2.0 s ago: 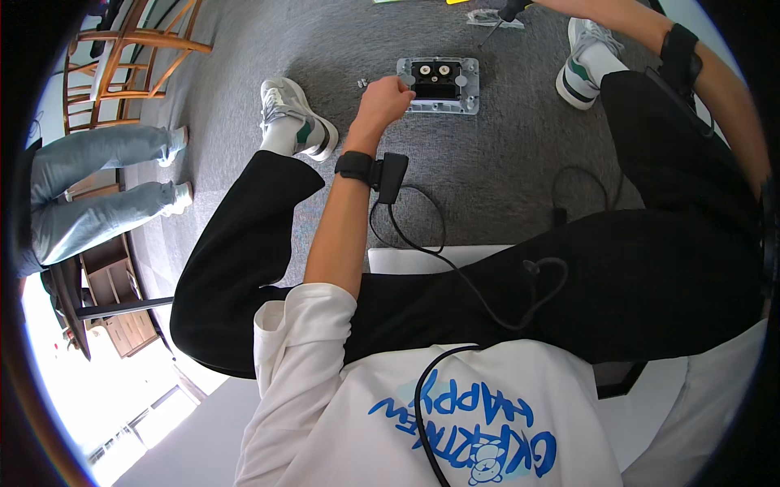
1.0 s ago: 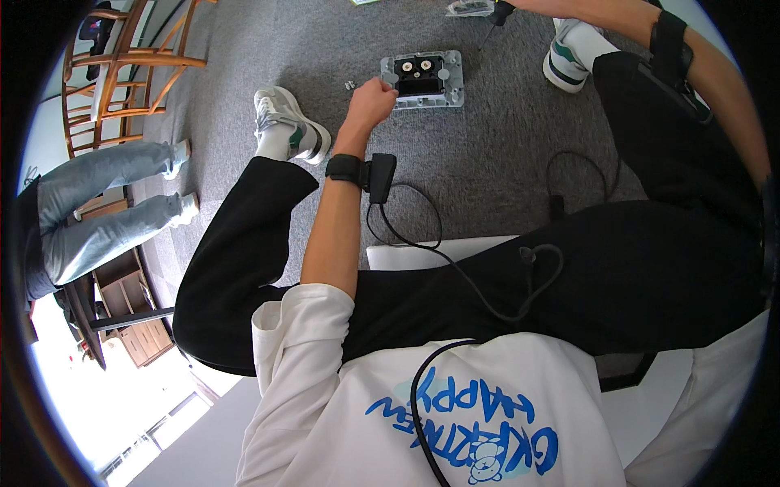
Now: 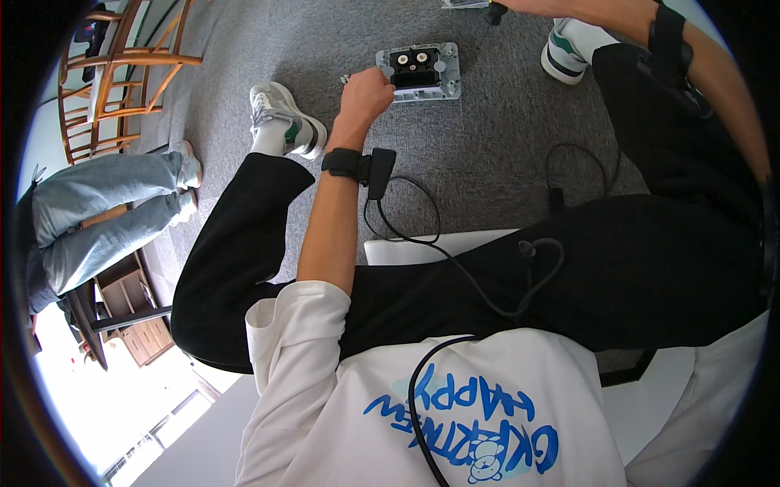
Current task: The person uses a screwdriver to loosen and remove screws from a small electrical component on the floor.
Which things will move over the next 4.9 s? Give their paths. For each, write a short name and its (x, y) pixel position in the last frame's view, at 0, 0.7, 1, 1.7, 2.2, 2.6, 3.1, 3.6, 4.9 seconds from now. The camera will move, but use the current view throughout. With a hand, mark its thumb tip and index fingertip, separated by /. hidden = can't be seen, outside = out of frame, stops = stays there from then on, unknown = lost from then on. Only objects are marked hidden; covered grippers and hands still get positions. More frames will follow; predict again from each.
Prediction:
black and yellow screwdriver: (494, 16) (413, 38) (391, 47) (398, 55) (393, 61) (365, 72) (387, 60) (380, 62) (354, 67)
left hand: (385, 87)/(383, 86) (372, 87)/(372, 83) (395, 103)/(387, 94) (407, 102)/(392, 92) (396, 109)/(402, 115) (386, 94)/(389, 85) (392, 79)/(406, 69) (394, 84)/(400, 79) (371, 65)/(379, 42)
right hand: outside (406, 9)/outside (382, 37)/(413, 11) (395, 40)/(414, 12) (376, 45)/(389, 21) (374, 58)/(356, 44) (373, 59)/(376, 33) (342, 76)/(344, 55) (335, 63)/(320, 53)

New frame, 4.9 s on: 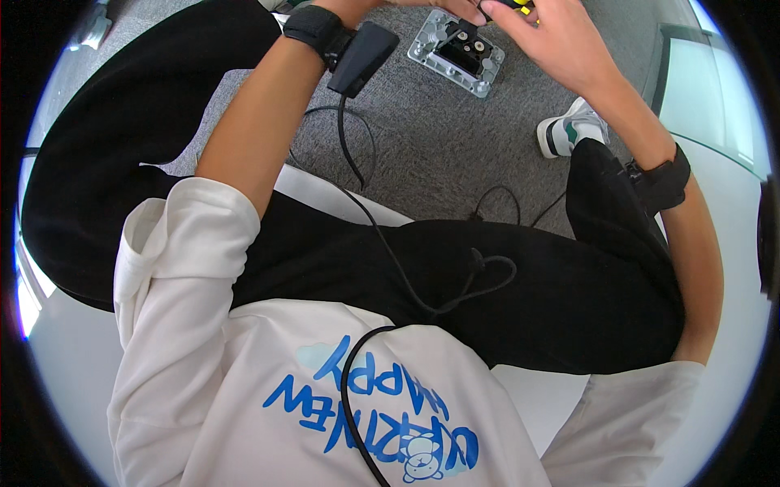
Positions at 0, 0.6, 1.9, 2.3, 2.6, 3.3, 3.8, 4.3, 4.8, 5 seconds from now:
black and yellow screwdriver: (478, 16) (494, 22) (480, 34) (471, 27) (496, 26) (518, 36) (516, 38) (523, 30) (558, 41) (567, 48)
left hand: (479, 26)/(499, 19) (496, 31)/(510, 26) (464, 35)/(485, 23) (453, 35)/(466, 15) (424, 39)/(416, 30) (419, 42)/(412, 37) (432, 32)/(413, 28) (382, 7)/(374, 2) (373, 5)/outside (371, 8)/(359, 1)
right hand: (499, 7)/outside (517, 28)/outside (485, 34)/(494, 5) (482, 19)/(497, 10) (520, 20)/(514, 10) (546, 30)/(539, 20) (543, 31)/(539, 20) (560, 29)/(559, 18) (586, 48)/(589, 34) (594, 54)/(596, 41)

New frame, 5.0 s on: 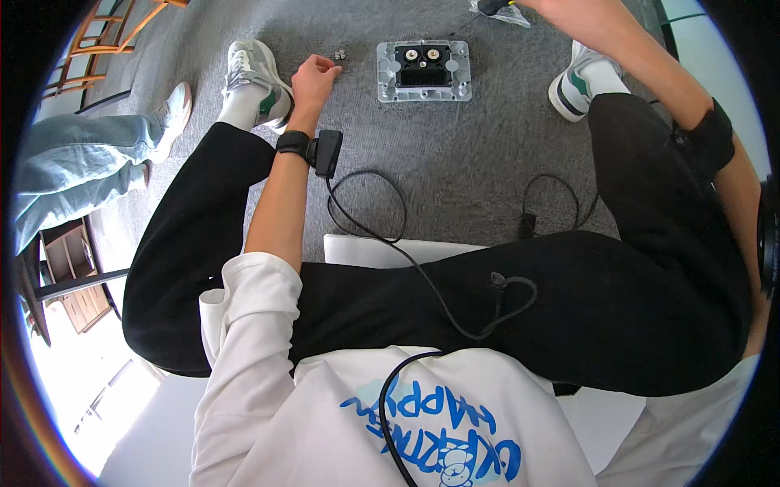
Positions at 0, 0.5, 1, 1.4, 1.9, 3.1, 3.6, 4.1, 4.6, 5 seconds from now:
black and yellow screwdriver: (489, 7) (503, 11) (520, 6) (513, 9) (517, 8) (516, 8) (517, 10) (510, 10) stops
left hand: (340, 67)/(329, 66) (343, 66)/(332, 63) (342, 62)/(337, 61) (341, 62)/(334, 60) (339, 60)/(334, 58) (339, 63)/(333, 68) (334, 64)/(330, 64) (333, 65)/(325, 56) (334, 60)/(330, 53) (337, 57)/(329, 48)
right hand: outside (526, 1)/outside outside (536, 3)/outside (542, 1)/outside (538, 2)/outside (545, 2)/outside stops

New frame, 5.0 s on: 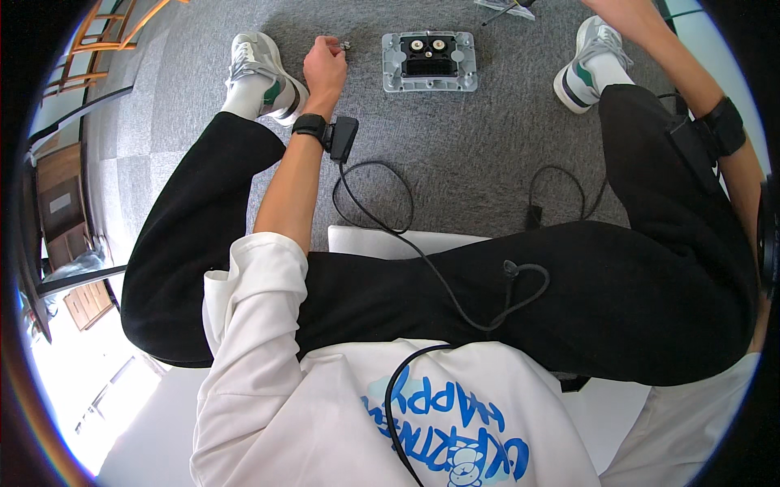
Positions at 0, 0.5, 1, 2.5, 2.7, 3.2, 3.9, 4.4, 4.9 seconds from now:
black and yellow screwdriver: (514, 4) (507, 6) (498, 35) (486, 31) (486, 31) (464, 45) (470, 43) (465, 59) (467, 40)
left hand: (340, 49)/(332, 40) (340, 50)/(331, 42) (384, 28)/(378, 14) (435, 73)/(430, 27) (435, 73)/(429, 27) (434, 72)/(428, 27) (429, 68)/(427, 26) (436, 67)/(437, 37) (465, 42)/(476, 31)
right hand: outside outside (501, 23)/(512, 6) (479, 10)/outside (479, 8)/outside (453, 35)/(478, 11) (467, 41)/(472, 18) (465, 59)/(440, 58) (474, 14)/outside

